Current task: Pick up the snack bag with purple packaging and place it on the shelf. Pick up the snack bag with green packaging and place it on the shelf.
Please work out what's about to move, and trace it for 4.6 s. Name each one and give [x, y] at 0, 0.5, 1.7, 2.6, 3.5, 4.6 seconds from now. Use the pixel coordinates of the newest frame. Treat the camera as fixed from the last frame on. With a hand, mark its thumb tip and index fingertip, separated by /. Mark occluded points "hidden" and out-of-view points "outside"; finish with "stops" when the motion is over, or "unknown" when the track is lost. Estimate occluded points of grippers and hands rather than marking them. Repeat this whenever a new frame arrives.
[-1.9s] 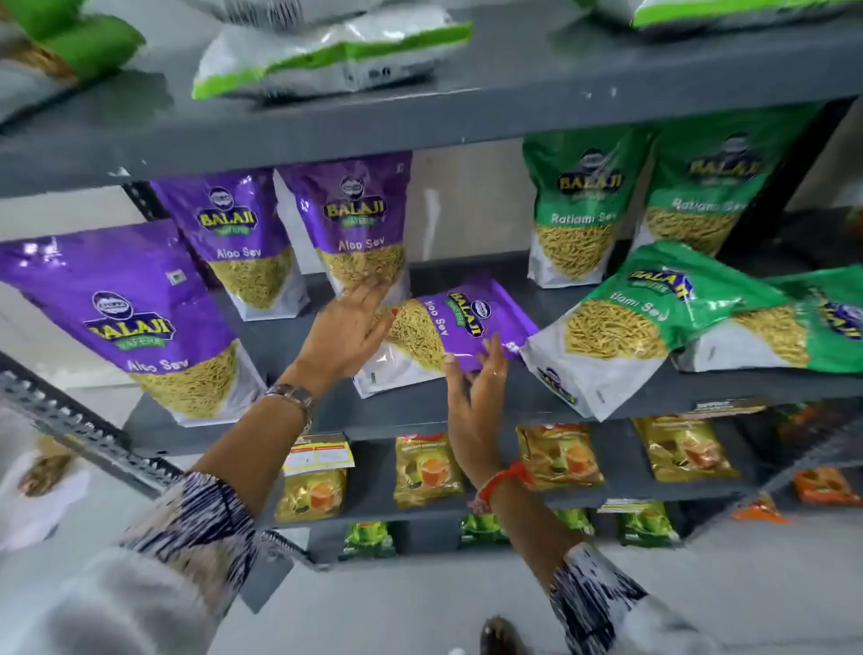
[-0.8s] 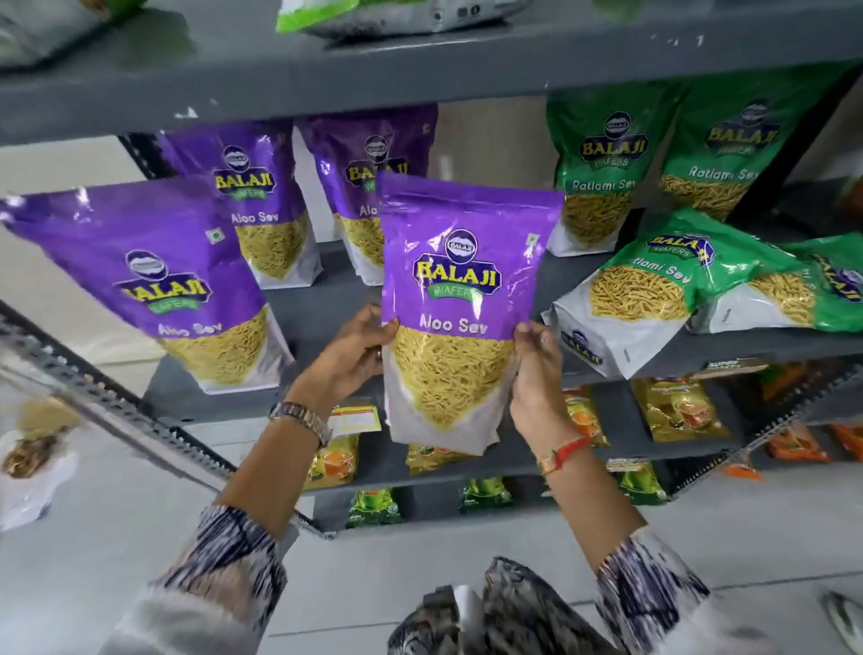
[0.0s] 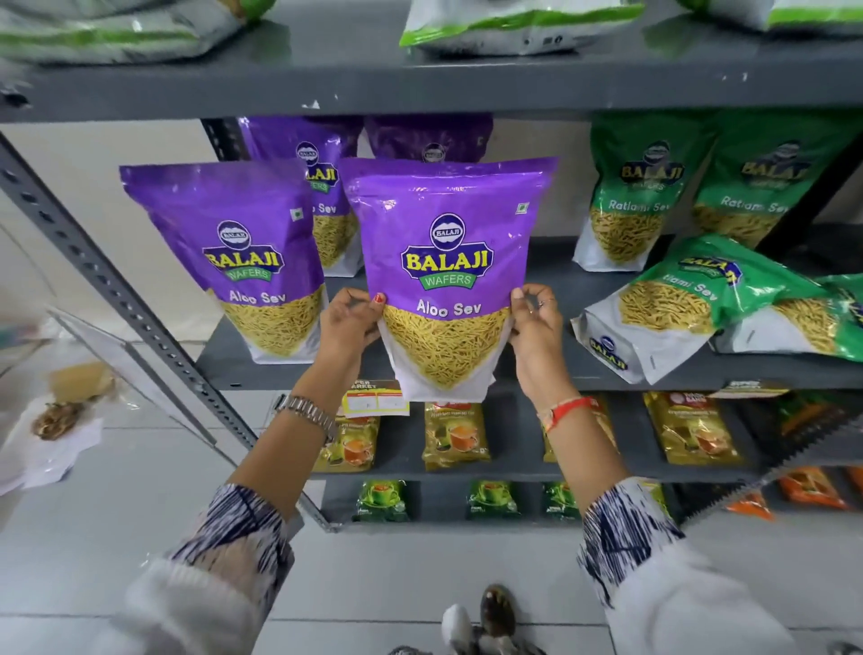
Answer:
purple Aloo Sev snack bag: [446, 281] [430, 258] [427, 263] [437, 273] stops
green Ratlami Sev snack bag: [681, 300] [681, 300] [681, 300] [672, 301] [743, 301] [658, 254]
left hand: [383, 303]/[371, 303] [375, 276]/[366, 273] [463, 287]/[413, 263] [641, 283]/[637, 289] [639, 307]/[658, 312] [592, 266]/[605, 260]
right hand: [515, 288]/[515, 294] [488, 259]/[483, 262] [630, 319]/[638, 305] [718, 327]/[707, 325] [828, 317]/[816, 325] [715, 259]/[702, 264]

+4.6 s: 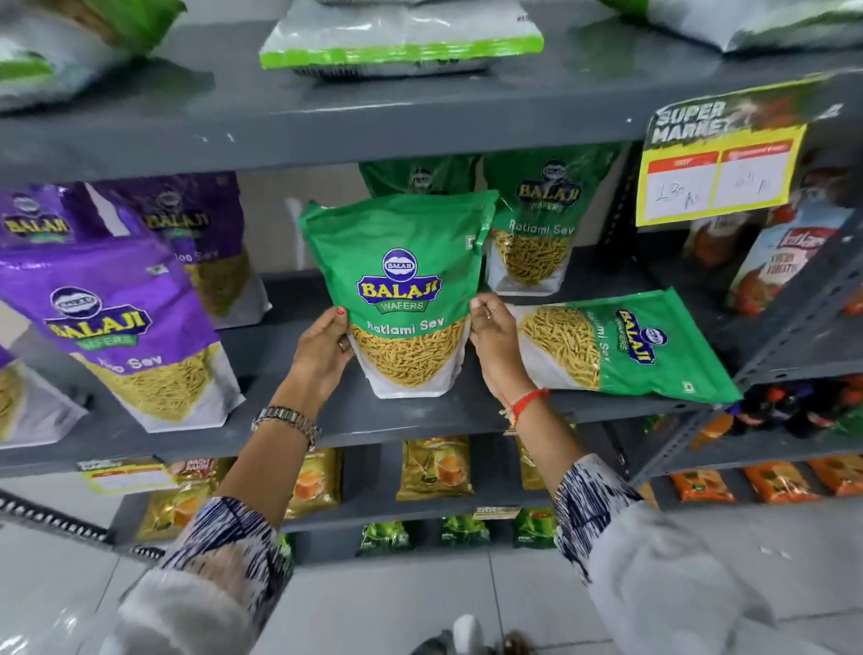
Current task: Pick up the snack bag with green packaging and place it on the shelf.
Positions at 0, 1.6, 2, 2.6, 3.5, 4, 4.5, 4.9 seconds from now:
green Ratlami Sev snack bag: [402, 300] [375, 305] stops
green Ratlami Sev snack bag: [614, 348] [599, 349] [592, 349] [591, 366] [577, 378] [574, 286] [559, 287] [558, 283]
left hand: [346, 315]/[363, 306] [538, 312]/[534, 310] [577, 300]/[555, 312] [539, 357]/[543, 355] [499, 413]/[502, 402] [515, 309]/[505, 299] [506, 305]/[516, 295] [514, 299]/[514, 293]
right hand: [462, 301]/[454, 306] [580, 378]/[598, 398] [583, 396]/[572, 395] [636, 404]/[632, 409] [656, 431]/[661, 440] [642, 312]/[642, 314] [615, 305]/[615, 302] [619, 294]/[597, 291]

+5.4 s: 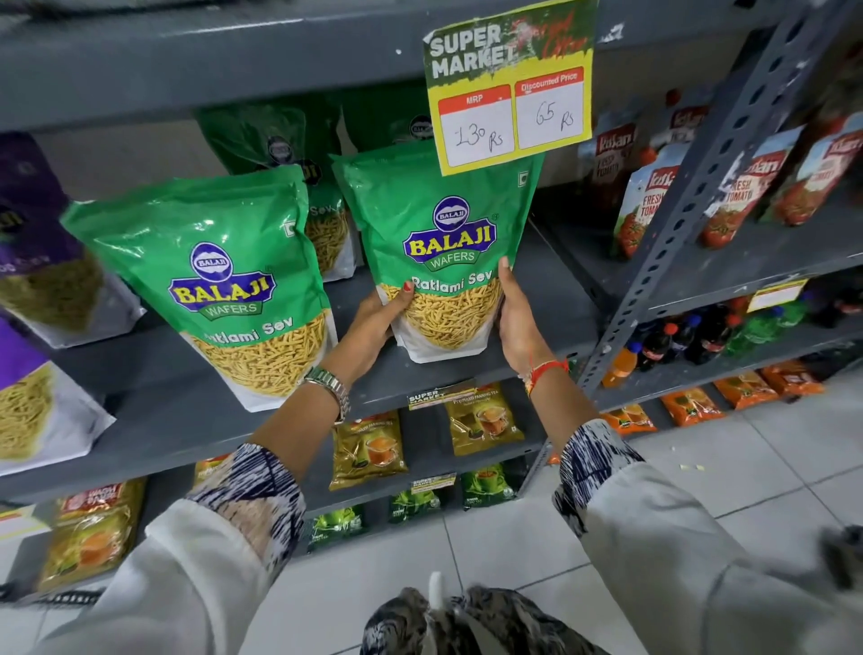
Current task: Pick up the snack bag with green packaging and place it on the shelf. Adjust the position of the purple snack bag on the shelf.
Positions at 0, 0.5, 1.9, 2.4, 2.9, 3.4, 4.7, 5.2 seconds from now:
purple Aloo Sev snack bag: [34, 398] [34, 398] [34, 398] [34, 398] [34, 398] outside [23, 343] [23, 343]
green Ratlami Sev snack bag: [229, 294] [229, 294] [268, 284] [274, 292] stops
left hand: [411, 290]/[415, 284] [405, 324]/[382, 297] [241, 315]/[238, 304] [201, 342]/[202, 331] outside outside outside outside
right hand: [493, 260]/[474, 262] [510, 295]/[513, 293] [296, 295]/[345, 282] [327, 349]/[356, 335] [68, 430]/[102, 398] outside/[50, 368] outside outside

